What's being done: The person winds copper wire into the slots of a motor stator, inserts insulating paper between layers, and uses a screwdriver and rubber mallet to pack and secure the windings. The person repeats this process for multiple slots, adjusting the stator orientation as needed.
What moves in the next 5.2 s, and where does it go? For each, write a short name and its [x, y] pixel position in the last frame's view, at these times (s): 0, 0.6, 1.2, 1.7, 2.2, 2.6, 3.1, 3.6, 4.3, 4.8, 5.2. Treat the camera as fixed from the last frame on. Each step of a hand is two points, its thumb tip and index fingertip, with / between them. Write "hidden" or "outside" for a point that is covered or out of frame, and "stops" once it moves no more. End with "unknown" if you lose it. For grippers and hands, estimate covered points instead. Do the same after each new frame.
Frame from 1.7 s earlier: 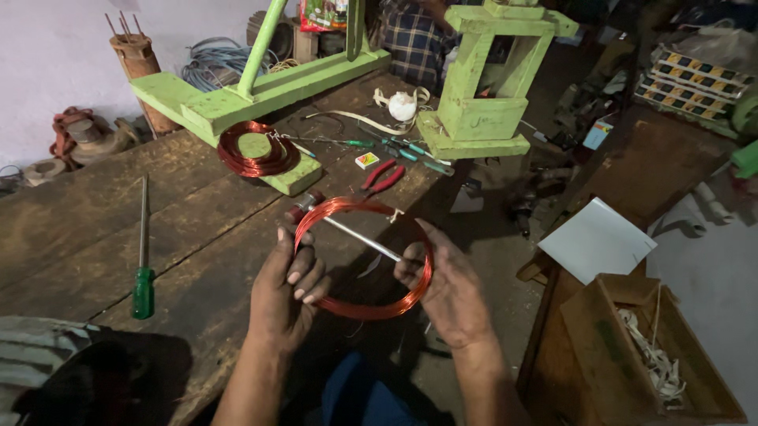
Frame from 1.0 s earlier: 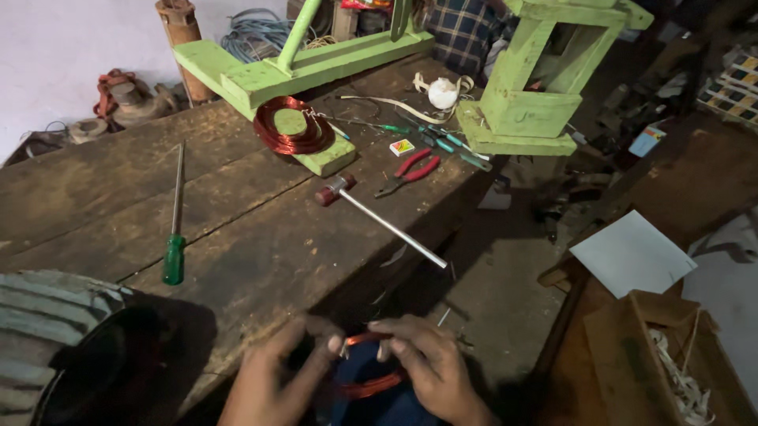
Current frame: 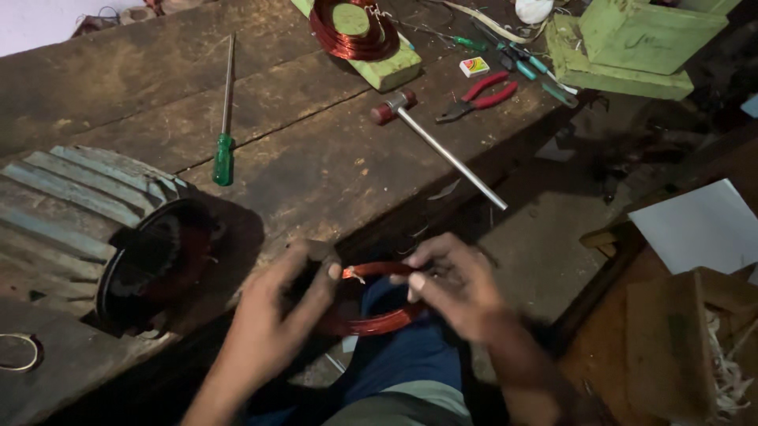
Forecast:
copper wire coil: [367, 298] [353, 300] [423, 306] [374, 366] [340, 354] [309, 361] [269, 346] [277, 342] [300, 315] [269, 328] [260, 293]
left hand: [335, 274]/[333, 261] [311, 262]/[314, 260] [342, 293]/[376, 279] [321, 354]/[352, 370] [299, 351]/[323, 361] [282, 350]/[299, 355] [234, 340]/[272, 332] [227, 369]/[252, 279] [257, 328]/[256, 284] [257, 345]/[268, 331] [246, 312]/[253, 293]
right hand: [408, 283]/[408, 263] [418, 291]/[426, 280] [504, 308]/[505, 292] [404, 311]/[389, 317] [453, 277]/[451, 254] [284, 345]/[232, 300] outside/[269, 297] [312, 392]/[297, 276] [346, 344]/[334, 280] [278, 377]/[259, 288] [264, 339]/[255, 306]

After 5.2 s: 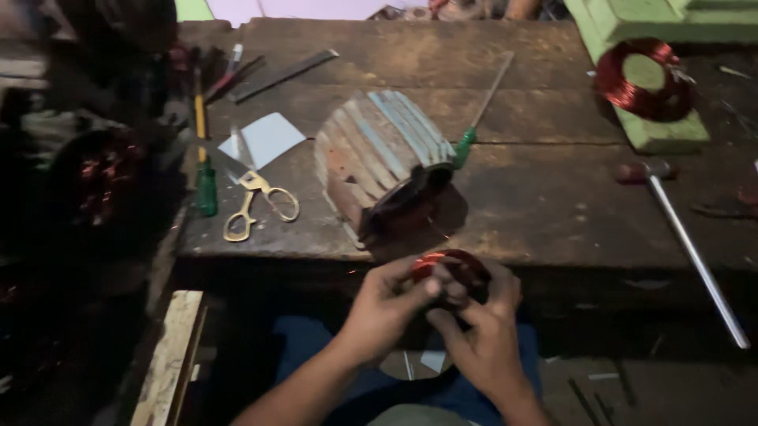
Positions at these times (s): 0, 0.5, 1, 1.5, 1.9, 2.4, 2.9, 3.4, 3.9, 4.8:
copper wire coil: [451, 278] [481, 242] [531, 188] [532, 175] [519, 221] [512, 243] [515, 249] [517, 264] [512, 259] [463, 235]
finned motor stator housing: [385, 166] [385, 166] [432, 126] [450, 135] [400, 170] [383, 194] [386, 194] [385, 197] [388, 200] [378, 201]
left hand: [438, 285]/[446, 274] [428, 226]/[404, 220] [456, 133]/[460, 101] [468, 45]/[431, 75] [336, 144]/[345, 163] [310, 206]/[335, 195] [354, 195]/[357, 150] [362, 192]/[376, 178] [367, 182]/[382, 166] [355, 179]/[363, 147]
right hand: [434, 315]/[441, 285] [469, 269]/[467, 254] [520, 214]/[515, 219] [514, 201]/[520, 202] [490, 252]/[502, 235] [448, 260]/[470, 252] [452, 251]/[459, 247] [447, 248]/[451, 237] [434, 259]/[443, 240] [441, 265]/[446, 251]

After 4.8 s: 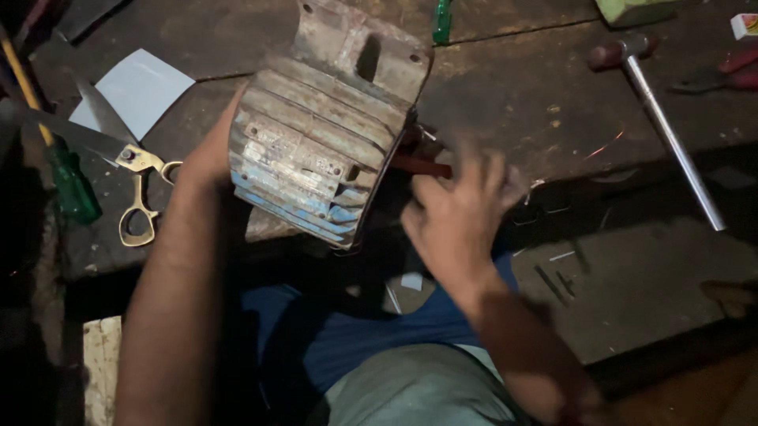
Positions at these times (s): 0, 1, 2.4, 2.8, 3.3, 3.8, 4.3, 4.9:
copper wire coil: [432, 169] [415, 159] [394, 165] [414, 170] [400, 162] [397, 163] [420, 171] [420, 171]
finned motor stator housing: [320, 142] [321, 141] [315, 137] [324, 135] [323, 132] [312, 134] [330, 129] [330, 129]
white insulating paper sheet: [135, 96] [135, 96] [135, 96] [135, 96] [135, 96] [135, 96] [135, 96] [182, 104]
left hand: [283, 121]/[283, 74] [264, 122]/[260, 80] [254, 126]/[238, 92] [275, 143]/[259, 86] [274, 117]/[251, 67] [228, 94]/[242, 87] [128, 154]/[102, 131] [164, 189]/[127, 140]
right hand: [413, 210]/[416, 194] [414, 205]/[414, 177] [414, 206]/[402, 199] [443, 216]/[420, 190] [428, 199]/[415, 184] [417, 195]/[412, 183] [368, 302]/[363, 293] [205, 274]/[179, 233]

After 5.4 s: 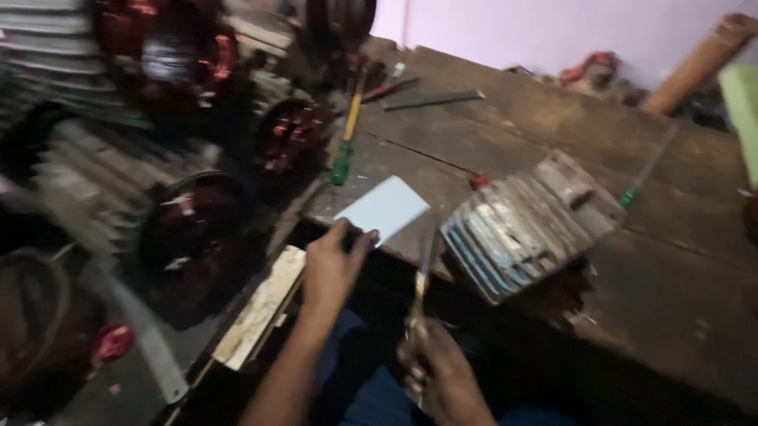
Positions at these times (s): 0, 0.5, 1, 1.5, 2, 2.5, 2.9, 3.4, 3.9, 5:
copper wire coil: [563, 302] [563, 302] [563, 302] [563, 302] [563, 302] [563, 302] [563, 302] [563, 302] [563, 302] [552, 286]
finned motor stator housing: [527, 231] [527, 231] [527, 231] [527, 231] [527, 231] [527, 231] [527, 231] [527, 231] [527, 231] [481, 235]
brass-handled scissors: [419, 296] [397, 339] [392, 323] [387, 316] [383, 157] stops
white insulating paper sheet: [384, 211] [380, 212] [398, 242] [411, 254] [370, 151] stops
narrow white paper strip: hidden hidden hidden [368, 252] [427, 314] [495, 387] [517, 401] [509, 373] [512, 370] [524, 309]
left hand: [373, 232]/[358, 229] [344, 228]/[342, 221] [368, 258]/[367, 250] [370, 250]/[377, 250] [322, 239]/[322, 210] [461, 372]/[473, 351] [494, 386]/[499, 373] [484, 392]/[507, 358] [483, 369]/[505, 340] [455, 200]/[462, 171]
right hand: [422, 330]/[409, 328] [397, 395]/[405, 390] [386, 370]/[391, 370] [380, 362]/[385, 369] [390, 272]/[393, 238] [489, 392]/[492, 373] [504, 402]/[515, 383] [504, 376]/[508, 362] [525, 394]/[527, 383] [537, 315]/[543, 302]

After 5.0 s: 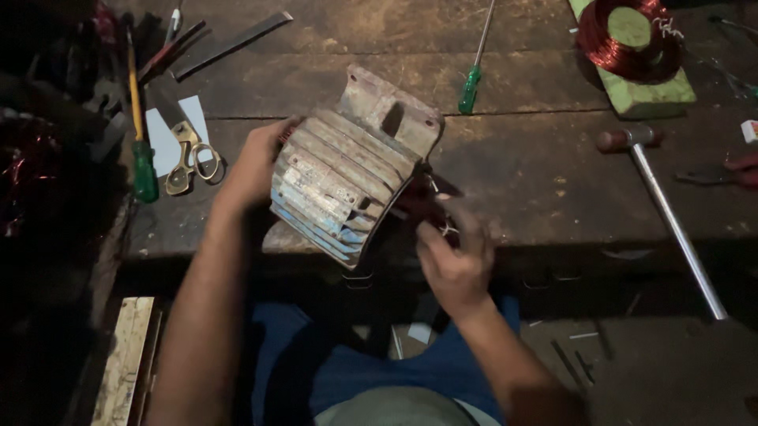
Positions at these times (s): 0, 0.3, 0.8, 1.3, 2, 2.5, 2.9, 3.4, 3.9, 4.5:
copper wire coil: [417, 209] [422, 210] [406, 204] [400, 209] [432, 226] [432, 226] [432, 226] [432, 226] [432, 226] [445, 221]
finned motor stator housing: [349, 178] [344, 177] [346, 179] [349, 178] [363, 135] [463, 129] [343, 185] [355, 151] [388, 128] [337, 164]
narrow white paper strip: [409, 238] [407, 221] hidden hidden hidden hidden hidden hidden hidden hidden
left hand: [307, 151]/[301, 115] [300, 142]/[306, 135] [298, 134]/[296, 124] [299, 140]/[296, 119] [281, 70]/[299, 72] [448, 34]/[449, 52] [277, 139]/[292, 120] [318, 48]/[317, 56] [411, 54]/[381, 76] [291, 107]/[315, 91]
right hand: [425, 236]/[422, 223] [422, 243]/[424, 222] [422, 241]/[414, 221] [419, 241]/[417, 226] [494, 186]/[511, 166] [528, 161]/[521, 134] [408, 201]/[411, 191] [456, 145]/[452, 120] [457, 154]/[462, 133] [397, 252]/[406, 225]

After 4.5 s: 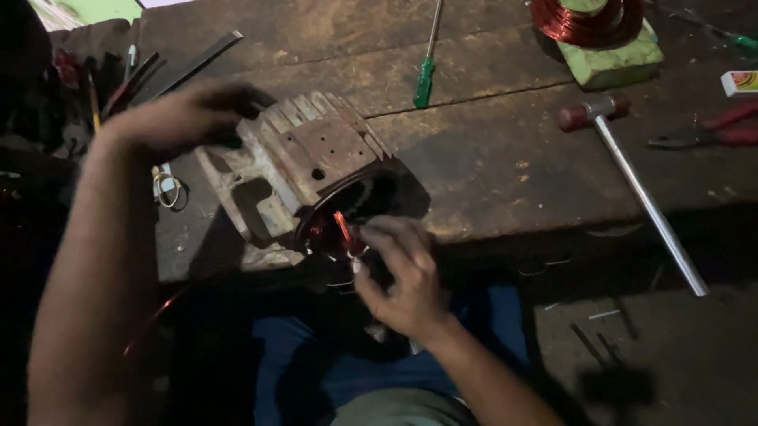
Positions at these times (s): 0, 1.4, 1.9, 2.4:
copper wire coil: [346, 234] [351, 225] [348, 225] [340, 218]
finned motor stator housing: [298, 175] [283, 191] [282, 194] [291, 183]
left hand: [241, 125]/[268, 104] [242, 123]/[250, 117] [238, 120]/[247, 114] [255, 113]/[267, 107]
right hand: [358, 260]/[362, 231] [346, 261]/[342, 238] [353, 267]/[360, 252] [363, 253]/[353, 230]

